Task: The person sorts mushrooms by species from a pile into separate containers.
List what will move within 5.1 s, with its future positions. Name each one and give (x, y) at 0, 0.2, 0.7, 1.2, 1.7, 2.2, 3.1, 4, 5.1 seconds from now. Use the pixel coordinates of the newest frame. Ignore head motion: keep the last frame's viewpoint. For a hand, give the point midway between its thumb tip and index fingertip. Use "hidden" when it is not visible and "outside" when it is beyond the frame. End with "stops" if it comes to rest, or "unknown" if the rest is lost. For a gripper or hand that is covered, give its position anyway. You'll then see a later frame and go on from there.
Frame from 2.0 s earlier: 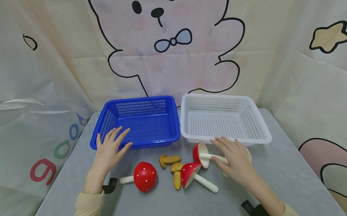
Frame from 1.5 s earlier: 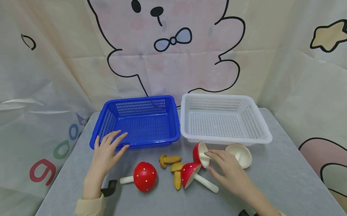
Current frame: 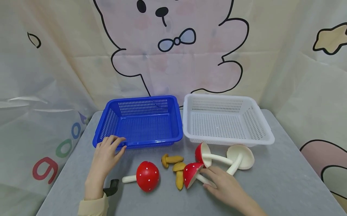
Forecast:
red spotted toy mushroom with white stem: (196, 175) (195, 175) (195, 176) (194, 176) (194, 172) (192, 164) (178, 142) (163, 118) (152, 119)
right hand: (204, 180) (204, 180) (203, 180) (203, 180) (204, 177) (204, 169) (188, 148) (172, 122) (162, 120)

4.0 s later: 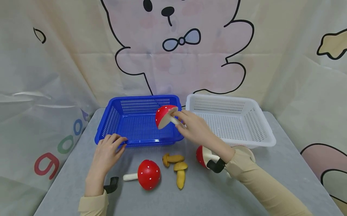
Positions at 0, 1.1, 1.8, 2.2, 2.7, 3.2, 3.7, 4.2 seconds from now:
red spotted toy mushroom with white stem: (169, 118) (157, 118) (158, 120) (153, 124) stops
right hand: (176, 121) (165, 120) (166, 121) (167, 121) (168, 120) (173, 121) (179, 124) (185, 128)

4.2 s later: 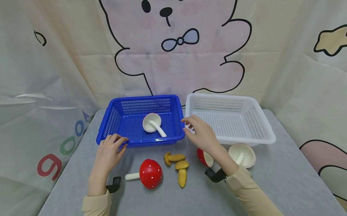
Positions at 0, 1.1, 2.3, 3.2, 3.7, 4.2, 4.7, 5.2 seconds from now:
red spotted toy mushroom with white stem: (207, 157) (207, 157) (208, 155) (208, 155) (208, 155) (207, 155) (206, 153) (203, 149)
right hand: (185, 126) (206, 140) (213, 154) (214, 156) (214, 156) (214, 156) (213, 154) (210, 151)

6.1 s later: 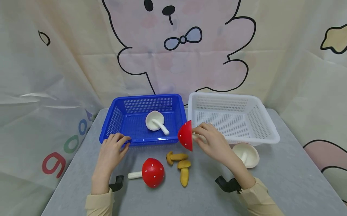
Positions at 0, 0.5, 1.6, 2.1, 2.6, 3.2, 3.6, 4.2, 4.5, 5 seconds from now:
red spotted toy mushroom with white stem: (189, 136) (178, 127) (148, 122) (143, 125) (142, 126) (136, 133) stops
right hand: (195, 137) (182, 127) (152, 121) (147, 125) (146, 126) (150, 125) (153, 126) (154, 135) (153, 144) (151, 160)

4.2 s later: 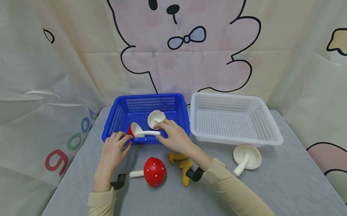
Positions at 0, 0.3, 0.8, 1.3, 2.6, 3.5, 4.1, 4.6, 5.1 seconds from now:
red spotted toy mushroom with white stem: (152, 172) (152, 172) (152, 172) (152, 173) (153, 171) (160, 160) (167, 149) (172, 127) (169, 116)
right hand: (157, 134) (156, 143) (153, 159) (153, 170) (152, 170) (160, 160) (167, 150) (174, 126) (171, 113)

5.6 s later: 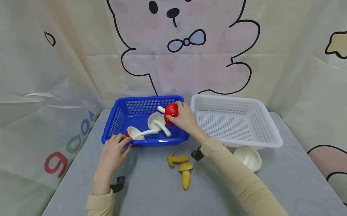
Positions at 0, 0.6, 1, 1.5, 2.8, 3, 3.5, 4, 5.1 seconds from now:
red spotted toy mushroom with white stem: (170, 113) (169, 123) (171, 131) stops
toy mushroom with white underside and stem: (247, 160) (247, 160) (247, 160) (247, 160) (247, 160) (247, 160) (247, 163) (246, 162) (232, 163)
right hand: (173, 110) (174, 110) (180, 113) (189, 119) (221, 148) (227, 152) (243, 164) (244, 170) (234, 166)

